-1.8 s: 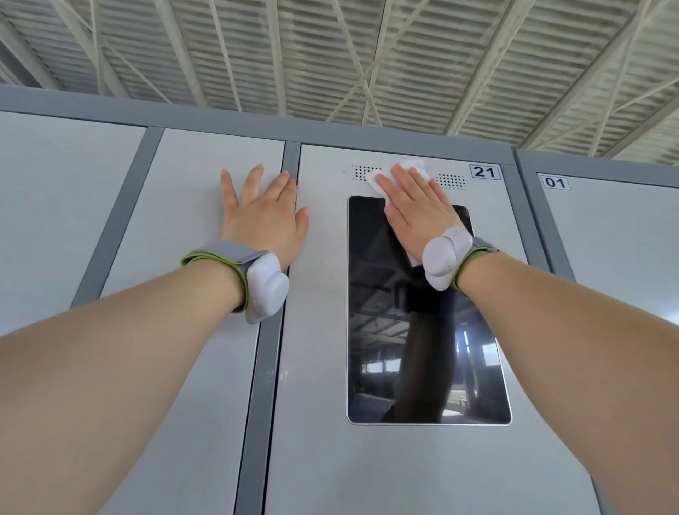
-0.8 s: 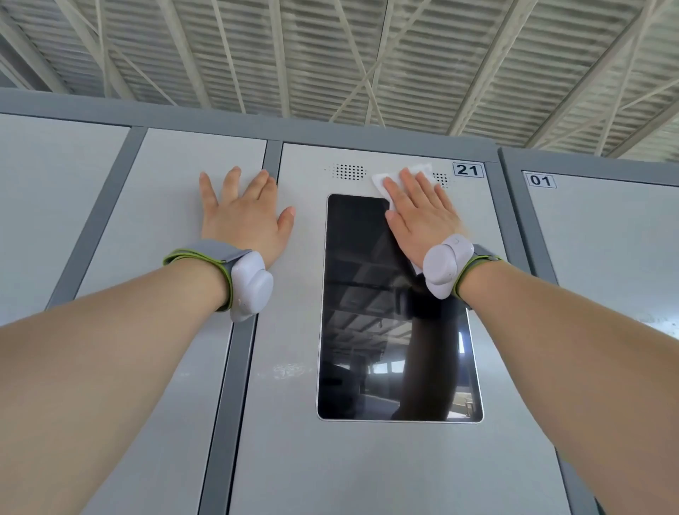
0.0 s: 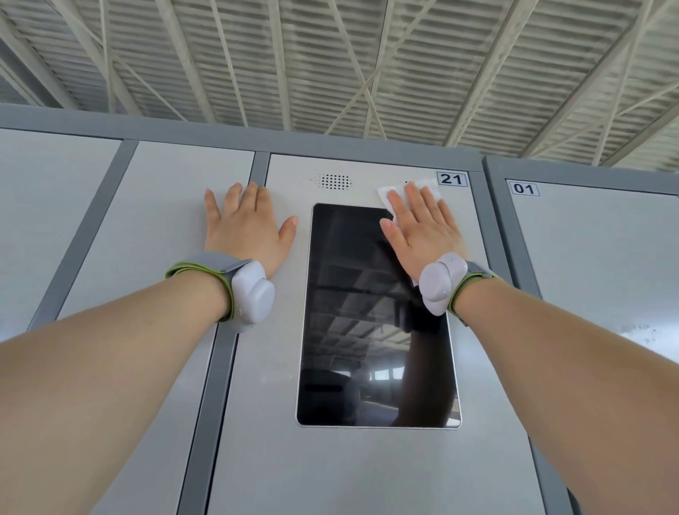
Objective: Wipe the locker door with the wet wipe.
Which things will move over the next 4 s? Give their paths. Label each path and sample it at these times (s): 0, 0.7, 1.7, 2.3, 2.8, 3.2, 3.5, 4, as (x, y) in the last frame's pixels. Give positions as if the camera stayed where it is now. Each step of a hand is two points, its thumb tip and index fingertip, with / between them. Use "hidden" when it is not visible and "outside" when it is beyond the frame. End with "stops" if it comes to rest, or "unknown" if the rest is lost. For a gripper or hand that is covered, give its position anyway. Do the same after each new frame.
white wet wipe: (410, 199) (418, 185) (428, 209) (451, 221) (420, 253) (457, 261) (436, 255) (415, 278)
left hand: (286, 214)/(258, 187) (287, 216)/(257, 188) (286, 225)/(255, 190) (277, 243)/(252, 208) (277, 251)/(251, 215) (267, 278)/(241, 237) (270, 278)/(245, 241) (270, 281)/(245, 241)
right hand: (385, 220)/(392, 189) (390, 199)/(398, 172) (401, 233)/(409, 199) (414, 235)/(435, 204) (399, 286)/(405, 240) (411, 279)/(442, 244) (390, 277)/(421, 236) (388, 315)/(400, 264)

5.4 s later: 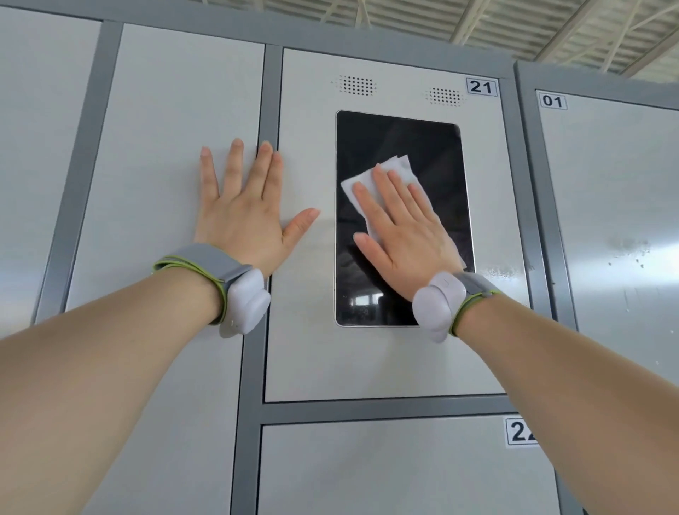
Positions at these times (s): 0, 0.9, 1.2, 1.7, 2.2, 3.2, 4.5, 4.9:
white wet wipe: (378, 186) (387, 189) (414, 208) (397, 167) (389, 206) (360, 221) (393, 241) (365, 225)
left hand: (316, 203)/(273, 146) (267, 209)/(259, 164) (268, 208)/(260, 161) (270, 208)/(257, 165) (271, 213)/(258, 172) (267, 209)/(258, 167) (268, 217)/(256, 176) (262, 240)/(250, 198)
right hand: (356, 229)/(360, 185) (385, 222)/(367, 184) (413, 242)/(395, 201) (384, 197)/(382, 152) (390, 244)/(375, 205) (362, 262)/(344, 222) (389, 283)/(380, 237) (352, 268)/(352, 221)

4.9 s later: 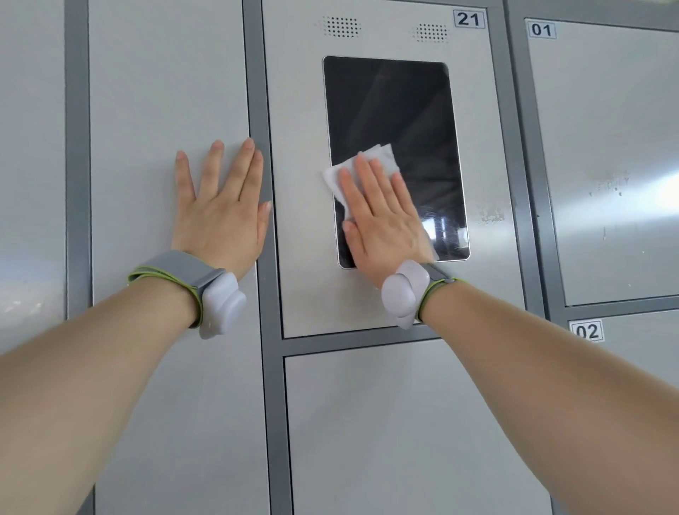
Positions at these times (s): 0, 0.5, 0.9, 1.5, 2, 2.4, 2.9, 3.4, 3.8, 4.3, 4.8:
white wet wipe: (361, 174) (373, 223) (402, 189) (352, 249) (395, 207) (415, 228) (465, 211) (335, 239) (430, 229) (398, 215) (470, 180)
left hand: (264, 196)/(247, 156) (261, 203)/(247, 156) (260, 201)/(247, 153) (260, 201)/(246, 154) (260, 200)/(247, 154) (259, 201)/(246, 155) (260, 202)/(247, 154) (259, 198)/(247, 154) (264, 198)/(248, 151) (264, 195)/(247, 152) (325, 166)/(306, 128)
right hand: (351, 216)/(348, 171) (375, 264)/(357, 226) (388, 225)/(389, 183) (356, 288)/(335, 248) (377, 239)/(382, 205) (403, 260)/(399, 226) (433, 236)/(453, 191) (325, 282)/(321, 242) (418, 255)/(418, 213) (405, 252)/(385, 208) (460, 203)/(457, 156)

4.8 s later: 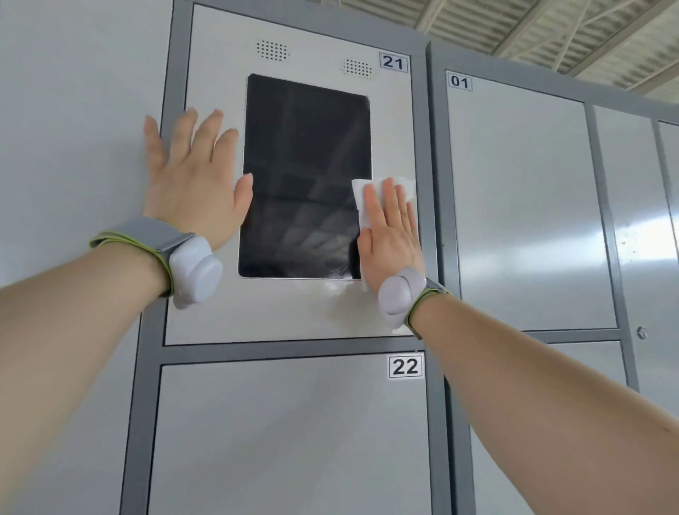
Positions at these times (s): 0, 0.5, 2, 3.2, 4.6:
white wet wipe: (382, 204) (376, 215) (618, 244) (634, 192) (637, 159)
left hand: (236, 174)/(220, 136) (315, 166)/(306, 126) (554, 199)/(554, 154) (592, 183)/(593, 145) (573, 152)/(560, 123)
right hand: (372, 224)/(371, 180) (388, 245)/(362, 212) (649, 236)/(633, 210) (603, 200)/(620, 175) (618, 166)/(623, 140)

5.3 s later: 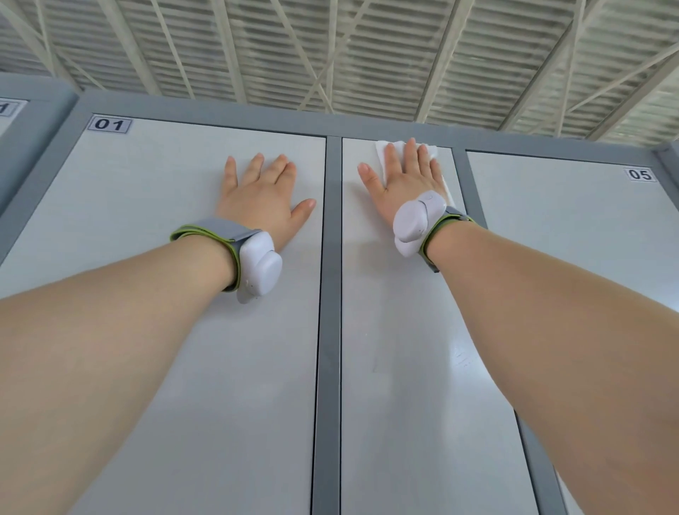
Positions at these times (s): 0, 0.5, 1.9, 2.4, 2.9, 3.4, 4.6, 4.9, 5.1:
white wet wipe: (408, 161) (421, 175) (362, 208) (368, 241) (414, 231) (349, 250) (348, 265) (362, 284) (401, 278)
left hand: (306, 196)/(288, 160) (306, 196)/(288, 159) (286, 233)/(278, 188) stops
right hand: (363, 168)/(391, 144) (381, 185)/(403, 159) (330, 229)/(339, 194) (347, 274)/(346, 234) (376, 248)/(397, 210) (326, 284)/(327, 239) (317, 304)/(331, 252) (333, 325)/(341, 277) (369, 311)/(386, 261)

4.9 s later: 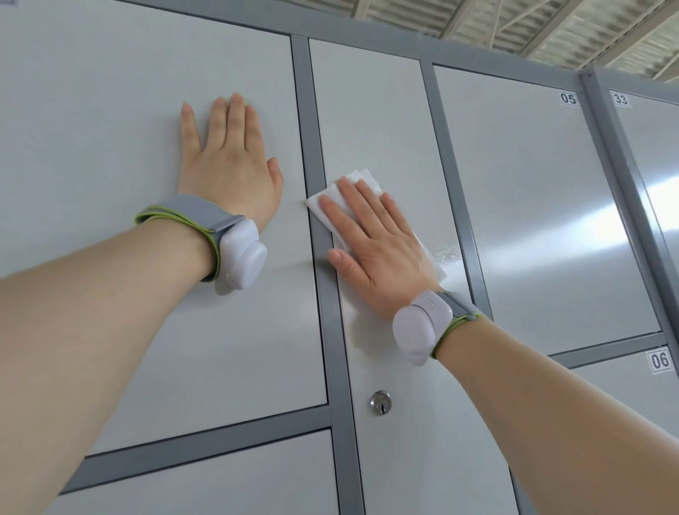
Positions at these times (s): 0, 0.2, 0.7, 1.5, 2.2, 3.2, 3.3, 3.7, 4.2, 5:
white wet wipe: (348, 202) (385, 194) (342, 183) (402, 194) (364, 233) (346, 253) (347, 259) (418, 278) (390, 250) (428, 275)
left hand: (265, 155)/(241, 99) (266, 153)/(241, 97) (265, 152)/(240, 97) (263, 154)/(240, 100) (281, 216)/(262, 157) (282, 216)/(264, 155) (282, 216)/(264, 155) (282, 216)/(265, 155) (283, 215)/(265, 155) (283, 239)/(267, 176)
right hand: (326, 241)/(324, 197) (359, 226)/(366, 179) (310, 218)/(316, 169) (372, 217)/(381, 171) (360, 263)/(342, 228) (350, 285)/(340, 238) (349, 295)/(340, 247) (410, 305)/(421, 256) (372, 275)/(391, 230) (407, 297)/(428, 248)

